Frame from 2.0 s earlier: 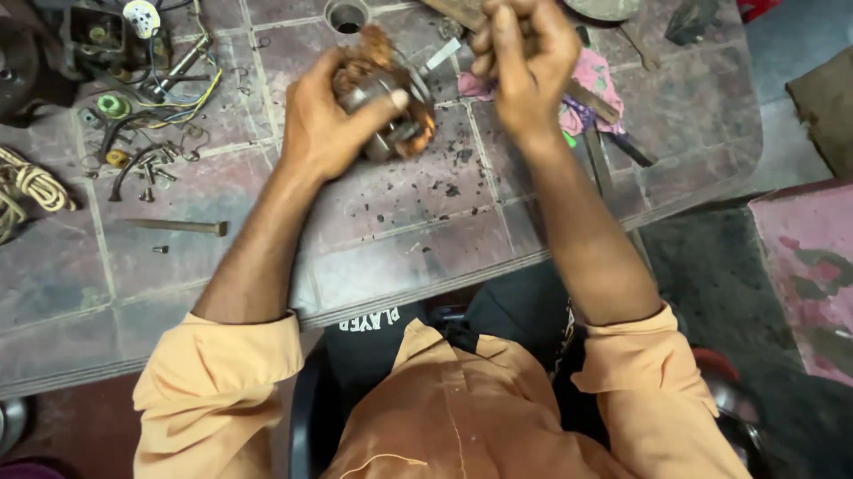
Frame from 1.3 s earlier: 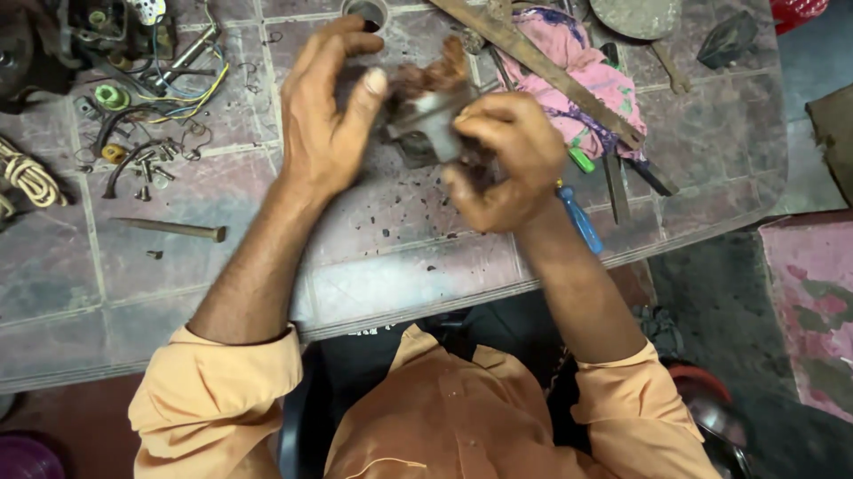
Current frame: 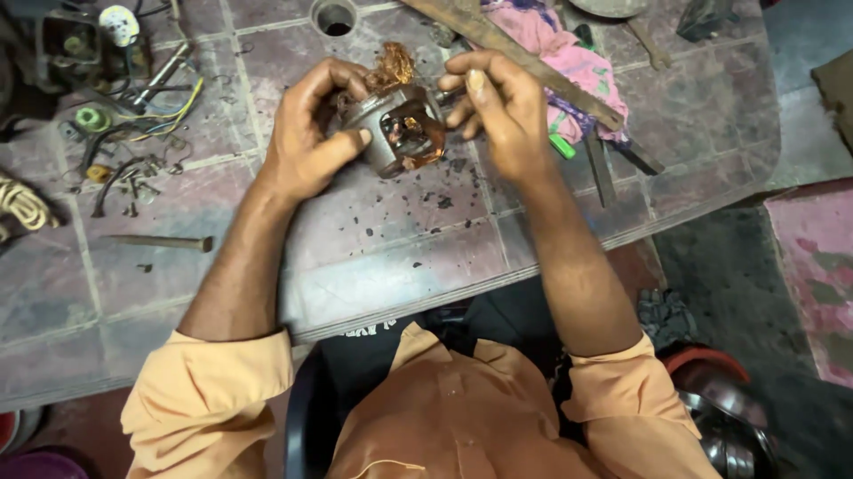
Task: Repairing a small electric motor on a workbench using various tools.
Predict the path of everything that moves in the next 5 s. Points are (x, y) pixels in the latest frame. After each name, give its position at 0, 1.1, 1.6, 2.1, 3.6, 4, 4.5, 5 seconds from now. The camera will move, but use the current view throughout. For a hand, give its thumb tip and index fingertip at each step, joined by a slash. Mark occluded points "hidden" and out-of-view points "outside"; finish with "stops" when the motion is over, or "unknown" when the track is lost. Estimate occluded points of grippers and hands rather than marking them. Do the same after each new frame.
small electric motor with copper windings: (397, 122) (365, 134) (370, 137) (386, 112) (392, 116) (392, 135) stops
left hand: (360, 138)/(358, 105) (366, 151)/(351, 81) (372, 159)/(362, 88) (399, 108)/(344, 73) (400, 122)/(357, 76) (403, 193)/(364, 96) (406, 190)/(366, 101) (404, 176)/(369, 99)
right hand: (474, 76)/(455, 68) (375, 197)/(390, 167) (372, 185)/(391, 174) (434, 81)/(453, 73) (486, 67)/(487, 48) (450, 220)/(448, 179) (392, 231)/(415, 143) (386, 238)/(419, 140)

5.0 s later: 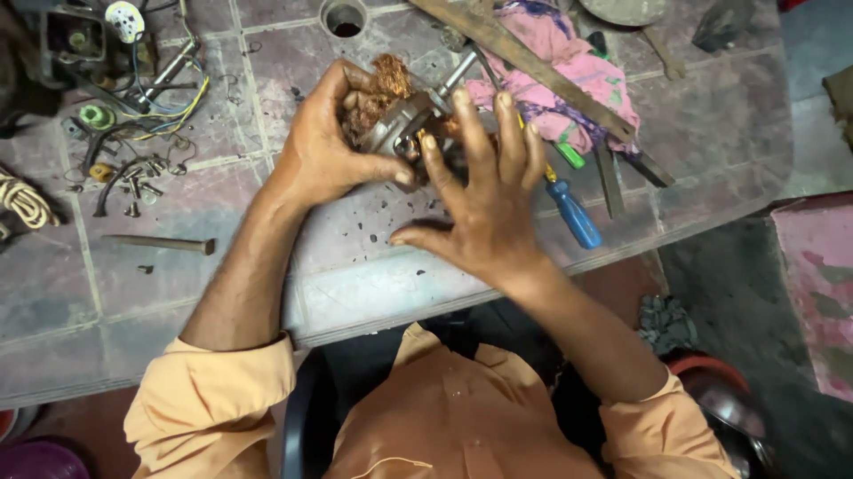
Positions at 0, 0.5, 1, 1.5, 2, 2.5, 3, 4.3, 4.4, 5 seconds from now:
small electric motor with copper windings: (401, 125) (403, 121) (399, 120) (399, 118) (403, 124) (399, 124) (391, 122) (429, 155) (428, 154) (428, 164)
long screwdriver with blue handle and yellow sleeve: (545, 166) (532, 143) (577, 111) (528, 203) (643, 173) (669, 165) (726, 162) (615, 274) (608, 271) (601, 270)
long rusty flat metal blade: (533, 64) (533, 64) (595, 50) (574, 61) stops
left hand: (413, 177)/(378, 92) (414, 171)/(377, 83) (414, 170)/(374, 84) (416, 170)/(371, 83) (417, 178)/(373, 90) (411, 177)/(370, 87) (404, 174)/(366, 76) (424, 214)/(403, 94) (421, 217)/(403, 96) (419, 223)/(413, 106)
right hand: (391, 240)/(431, 142) (553, 226)/(577, 183) (612, 210)/(593, 163) (565, 267)/(530, 256) (488, 171)/(519, 136) (496, 156)/(525, 131) (549, 207)/(578, 184) (691, 339)/(702, 318) (682, 335)/(690, 314) (687, 339)/(692, 307)

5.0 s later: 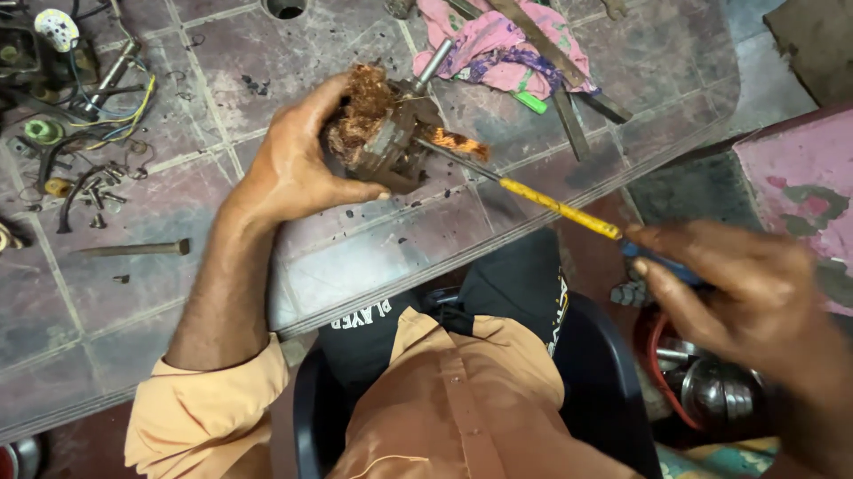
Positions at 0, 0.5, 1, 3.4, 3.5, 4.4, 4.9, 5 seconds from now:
small electric motor with copper windings: (381, 133) (380, 110) (394, 123) (403, 118) (399, 118) (388, 125) (420, 104) (423, 102)
long screwdriver with blue handle and yellow sleeve: (560, 209) (544, 140) (548, 119) hidden hidden (400, 113) (586, 82) (612, 75)
left hand: (381, 194)/(357, 76) (404, 160)/(375, 71) (406, 188)/(392, 64) (416, 172)/(392, 60) (414, 175)/(396, 70) (464, 190)/(342, 98) (411, 35)/(425, 43) (419, 22)/(427, 39)
right hand: (646, 260)/(647, 229) (661, 159)/(627, 132) (709, 121)/(696, 105) unknown

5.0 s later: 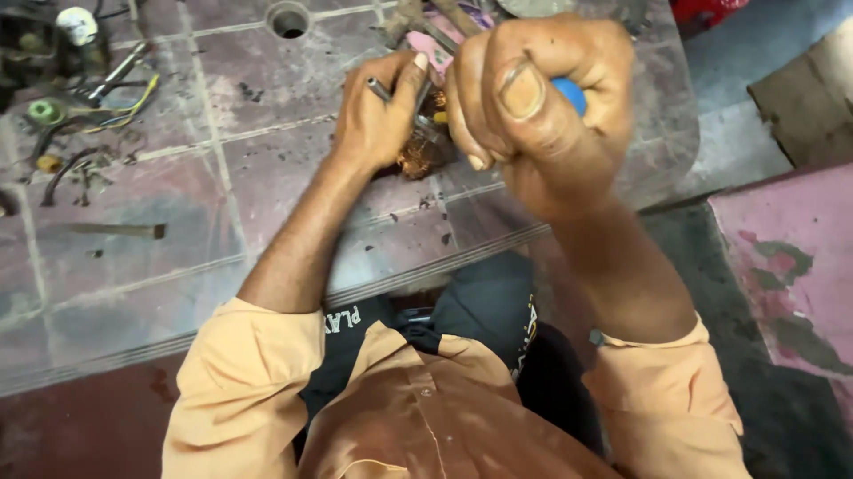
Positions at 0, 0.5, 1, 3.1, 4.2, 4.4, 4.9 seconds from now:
small electric motor with copper windings: (420, 129) (418, 132) (431, 136) (426, 151) (425, 148) (419, 138) (427, 148)
long screwdriver with blue handle and yellow sleeve: (562, 97) (543, 198) (537, 107) (528, 94) (582, 131) (480, 204) (562, 117)
left hand: (420, 59)/(427, 75) (425, 70)/(428, 84) (433, 77)/(438, 91) (413, 114)/(423, 112) (423, 118)/(421, 107) (414, 94)/(412, 98) (421, 109)/(422, 105)
right hand: (514, 100)/(514, 147) (488, 178)/(502, 193) (695, 91)/(617, 116) (721, 38)/(657, 76) (740, 143)/(659, 153) (434, 405)/(442, 358) (753, 75)/(668, 103)

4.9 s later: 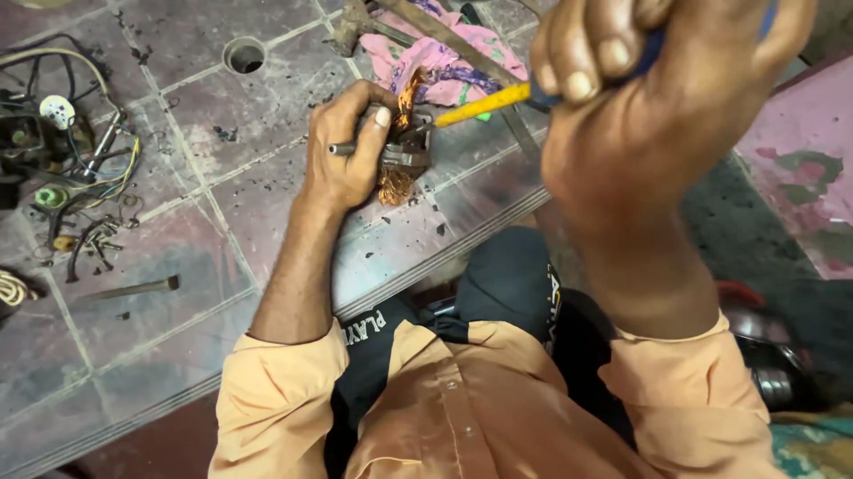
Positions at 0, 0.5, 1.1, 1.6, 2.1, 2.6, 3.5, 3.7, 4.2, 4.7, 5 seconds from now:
small electric motor with copper windings: (401, 150) (402, 152) (391, 154) (397, 151) (390, 149) (395, 147) (400, 138) (402, 132) (413, 121) (408, 101) (413, 94)
long screwdriver with blue handle and yellow sleeve: (482, 105) (404, 209) (397, 209) (462, 191) (526, 159) (462, 177) (337, 243) (327, 253) (326, 260) (352, 240) (330, 222)
left hand: (382, 114)/(387, 107) (381, 113)/(386, 112) (360, 111)/(373, 110) (366, 107)/(376, 109) (362, 103)/(372, 102) (378, 107)/(379, 100) (386, 109)/(387, 91) (387, 94)/(384, 88) (384, 82)/(381, 66) (376, 65)/(379, 52) (372, 57)/(378, 53)
right hand: outside/(603, 56) (301, 449)/(353, 355) (286, 429)/(331, 385) (375, 376)/(347, 354) (831, 208)/(679, 157) (581, 290)/(512, 212) outside/(351, 377) outside/(336, 399) (279, 476)/(312, 410) (345, 450)/(358, 389) (342, 413)/(369, 365)

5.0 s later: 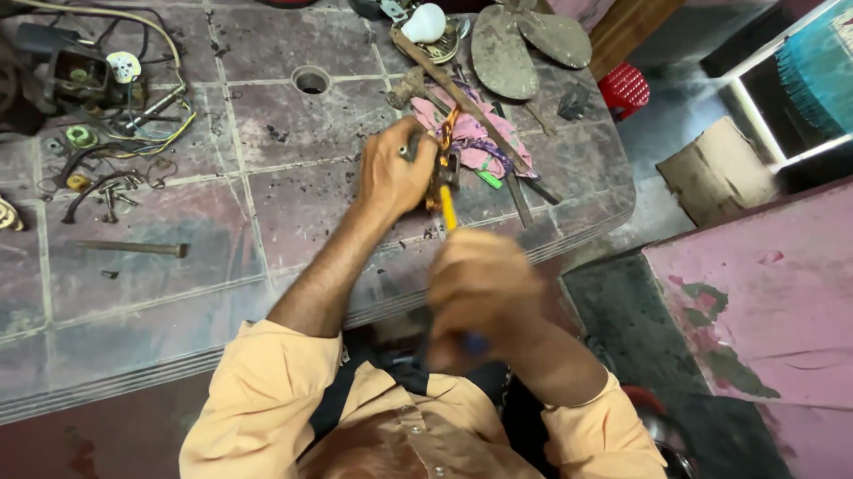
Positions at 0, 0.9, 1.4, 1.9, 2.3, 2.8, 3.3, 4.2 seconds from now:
small electric motor with copper windings: (441, 170) (440, 165) (438, 162) (430, 144) (430, 153) (427, 162) (406, 160) (394, 163)
long screwdriver with blue handle and yellow sleeve: (448, 210) (425, 216) (417, 245) (433, 190) (456, 168) (489, 103) (641, 159) (506, 177)
left hand: (425, 136)/(423, 136) (424, 132)/(425, 135) (428, 117)/(425, 115) (406, 110)/(412, 109) (407, 112)/(409, 104) (408, 124)/(410, 121) (380, 117)/(384, 120) (367, 114)/(370, 118)
right hand: (409, 366)/(440, 328) (401, 412)/(413, 329) (373, 383)/(385, 363) (435, 327)/(444, 278) (536, 215)/(509, 204) outside/(590, 51) (649, 208)/(650, 184) (484, 171)/(488, 117)

